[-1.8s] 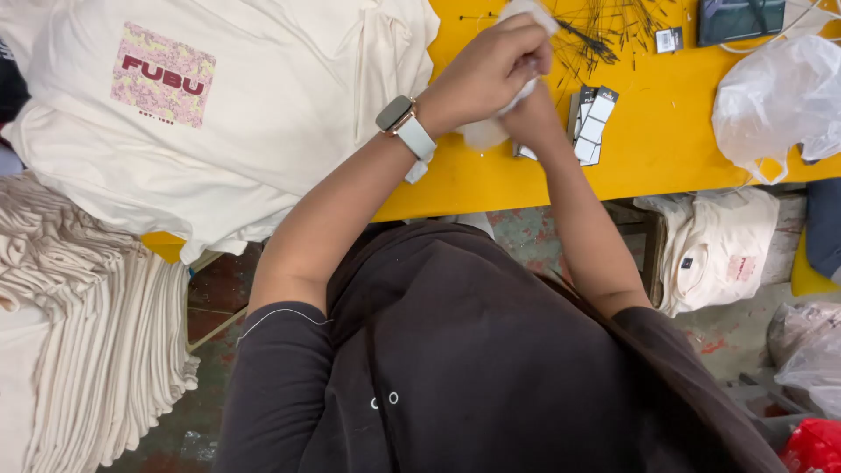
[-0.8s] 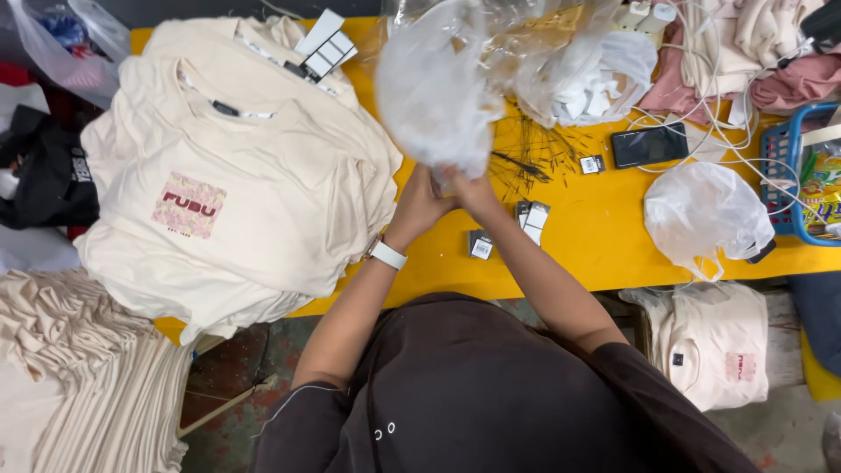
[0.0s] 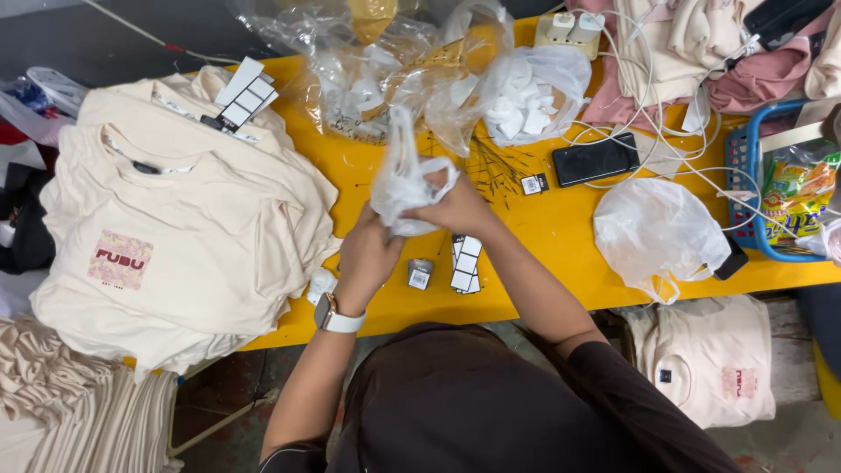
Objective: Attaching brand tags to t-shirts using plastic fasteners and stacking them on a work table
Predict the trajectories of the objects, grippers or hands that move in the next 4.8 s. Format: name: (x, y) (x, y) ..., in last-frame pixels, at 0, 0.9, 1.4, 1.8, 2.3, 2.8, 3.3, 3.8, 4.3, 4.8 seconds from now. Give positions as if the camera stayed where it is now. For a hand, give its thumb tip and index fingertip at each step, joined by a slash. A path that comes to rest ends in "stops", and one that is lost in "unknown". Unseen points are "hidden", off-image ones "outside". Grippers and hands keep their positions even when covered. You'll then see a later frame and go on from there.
white plastic bag of tags: (407, 187) (394, 173) (385, 172) (397, 204) (491, 80) (492, 40) hidden hidden hidden hidden
white plastic bag of tags: (319, 284) (319, 284) (319, 284) (319, 284) (319, 270) (348, 242) (384, 231) (405, 184) (424, 147) (504, 80)
translucent bag of tag bundles: (467, 72) (467, 72) (467, 72) (467, 72) (467, 72) (467, 72) (466, 84) (461, 89) (479, 80) (468, 41)
FUBU barcode tag: hidden hidden hidden hidden hidden (345, 286) (369, 274) (392, 227) (414, 194) hidden
left hand: (405, 233)/(400, 210) (391, 168)/(383, 170) (368, 182)/(370, 174) (379, 216)/(374, 205) (334, 262)/(313, 263) (344, 244)/(333, 232) (375, 231)/(374, 210) (390, 181)/(400, 163) (405, 138)/(418, 129) (497, 99)/(498, 68)
right hand: (403, 214)/(401, 181) (402, 205)/(406, 200) (395, 174)/(401, 158) (414, 195)/(396, 187) (493, 51)/(516, 64) (500, 49)/(507, 29) (494, 48)/(486, 26) (472, 89)/(472, 86) (489, 114)/(478, 125) (476, 82)/(471, 66)

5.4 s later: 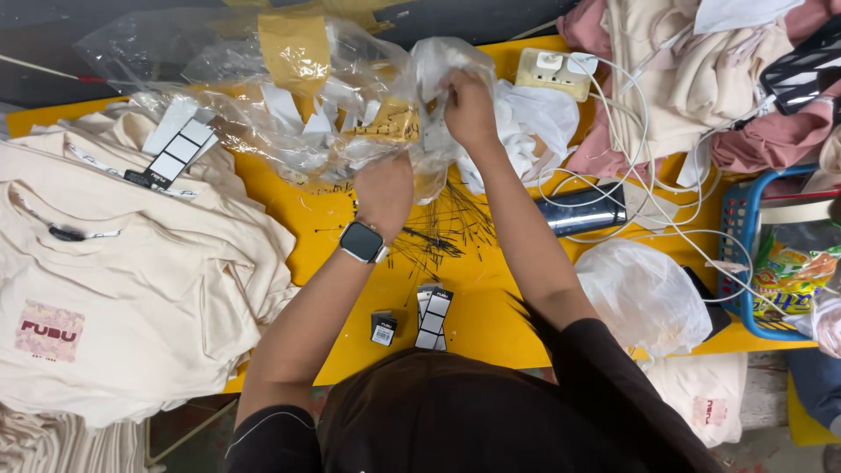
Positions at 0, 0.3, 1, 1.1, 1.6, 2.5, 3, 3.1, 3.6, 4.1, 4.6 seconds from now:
white plastic bag of tags: hidden hidden (456, 219) (452, 226) (403, 274) (300, 341) (223, 388) (225, 380) (226, 377) (242, 382) (269, 330)
translucent bag of tag bundles: (444, 89) (437, 91) (431, 147) (431, 147) (431, 147) hidden hidden hidden hidden hidden hidden
left hand: (395, 169)/(402, 174) (388, 174)/(394, 163) (450, 252)/(436, 221) (437, 258)/(429, 227) (414, 298)/(389, 255) (308, 328)/(281, 299) (190, 380)/(196, 382) (203, 355)/(194, 359) (224, 363)/(211, 368) (216, 387)/(233, 387) (225, 331)/(234, 317)
right hand: (459, 96)/(442, 91) (425, 116)/(437, 118) (483, 205)/(468, 188) (477, 210)/(463, 197) (415, 249)/(409, 224) (326, 310)/(330, 306) (343, 337)/(339, 346) (340, 356)/(331, 359) (271, 376)/(258, 382) (283, 378)/(283, 374) (337, 326)/(314, 300)

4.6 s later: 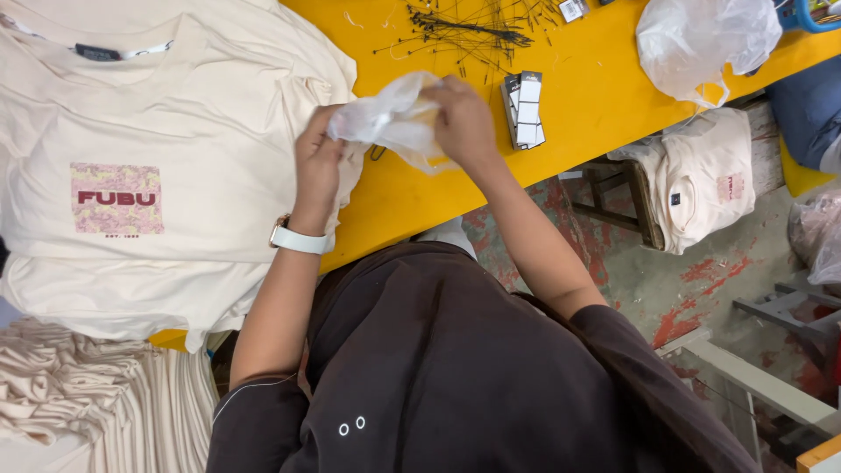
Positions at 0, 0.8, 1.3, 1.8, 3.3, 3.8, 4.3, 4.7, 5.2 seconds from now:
white plastic bag of tags: (394, 121) (392, 122) (417, 141) (417, 147) (393, 131) (405, 121) (428, 125) (417, 134) (410, 136)
left hand: (346, 133)/(354, 111) (440, 130)/(437, 105) (412, 131)/(415, 124) (396, 127)/(400, 130) (437, 113)/(435, 116) (453, 99)/(462, 85) (438, 119)/(435, 104) (407, 127)/(416, 117) (402, 134)/(406, 123)
right hand: (453, 116)/(419, 95) (452, 136)/(438, 96) (457, 151)/(436, 119) (460, 147)/(436, 107) (469, 148)/(441, 89) (479, 143)/(451, 83) (453, 100)/(437, 76) (417, 117)/(417, 86) (440, 108)/(423, 87)

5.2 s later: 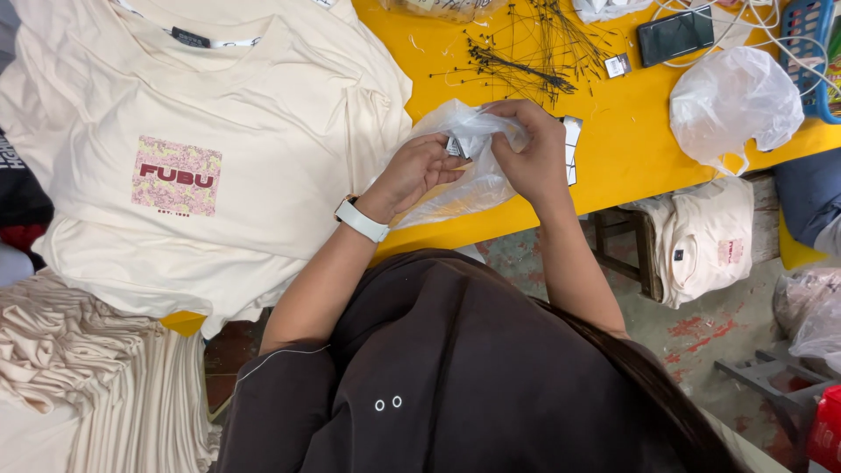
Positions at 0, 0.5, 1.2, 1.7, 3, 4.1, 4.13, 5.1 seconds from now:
white plastic bag of tags: (460, 158) (456, 157) (479, 191) (543, 148) (638, 34) (689, 5) (689, 4) outside
large white bag of tag bundles: (610, 8) (610, 8) (610, 8) (610, 8) (610, 8) (610, 8) (610, 8) outside
left hand: (450, 154)/(454, 145) (451, 151)/(459, 137) (449, 170)/(454, 161) (492, 195)/(489, 130) (643, 89)/(625, 80) (672, 5)/outside outside outside
right hand: (497, 137)/(487, 115) (511, 131)/(489, 114) (496, 212)/(516, 126) (477, 142)/(479, 107) outside (666, 2)/(688, 4) outside/(689, 2) outside

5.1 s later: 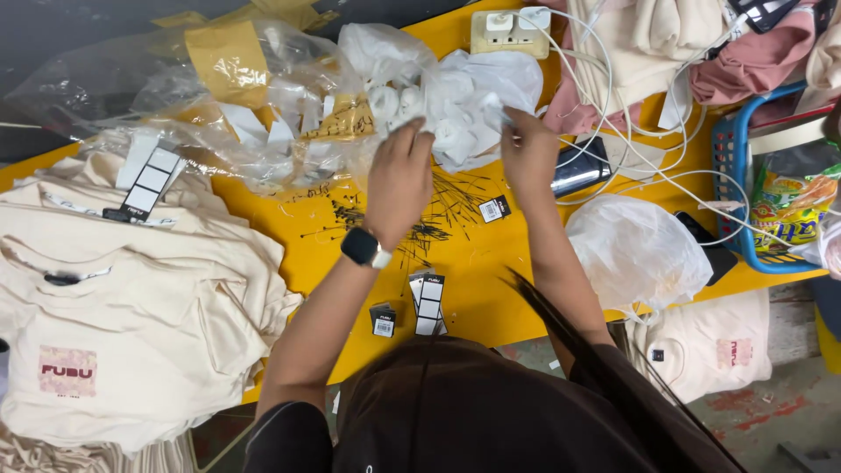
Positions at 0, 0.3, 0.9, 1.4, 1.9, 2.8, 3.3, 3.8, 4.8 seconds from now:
white plastic bag of tags: (485, 176) (489, 161) (441, 188) (401, 183) (512, 207) (530, 16) hidden hidden hidden
white plastic bag of tags: hidden hidden hidden hidden hidden hidden hidden (457, 210) (490, 236)
large white bag of tag bundles: (480, 105) (491, 108) (491, 108) (483, 106) (478, 113) (480, 98) (509, 84) (455, 152) (474, 160)
left hand: (424, 153)/(433, 139) (487, 185)/(461, 145) (419, 194)/(409, 188) (390, 199)/(407, 185) (486, 162)/(495, 145) (475, 156)/(471, 134) (474, 132)/(463, 61) (452, 226)/(474, 225) (441, 263)/(436, 251)
right hand: (506, 128)/(505, 109) (503, 179)/(504, 164) (531, 147)/(514, 152) (475, 162)/(484, 147) (555, 196)/(552, 217) (542, 33)/outside (511, 95)/(499, 70) (488, 157)/(499, 169) (525, 198)/(563, 221)

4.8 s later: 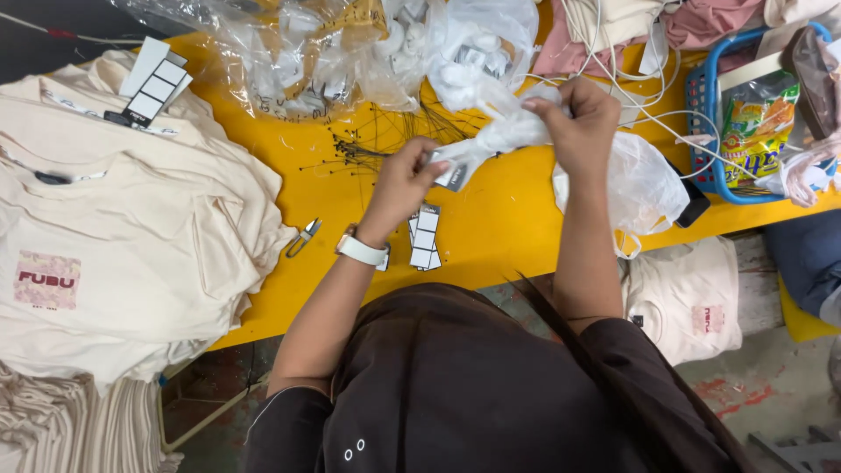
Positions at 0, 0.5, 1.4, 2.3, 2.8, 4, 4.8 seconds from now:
white plastic bag of tags: (493, 135) (523, 171) (405, 115) (469, 180) (467, 143) (516, 139) (508, 238)
FUBU barcode tag: (490, 147) (490, 147) (490, 147) hidden hidden hidden (525, 161)
left hand: (445, 163)/(440, 154) (473, 189)/(478, 187) (383, 131)/(383, 140) (456, 166)/(463, 165) (403, 132)/(406, 137) (464, 152)/(468, 158) (526, 169)/(499, 135)
right hand: (526, 98)/(561, 115) (549, 168)/(539, 151) (570, 135)/(554, 118) (510, 119)/(504, 122) (512, 127)/(503, 119) (507, 157)/(510, 148) (527, 174)/(541, 157)

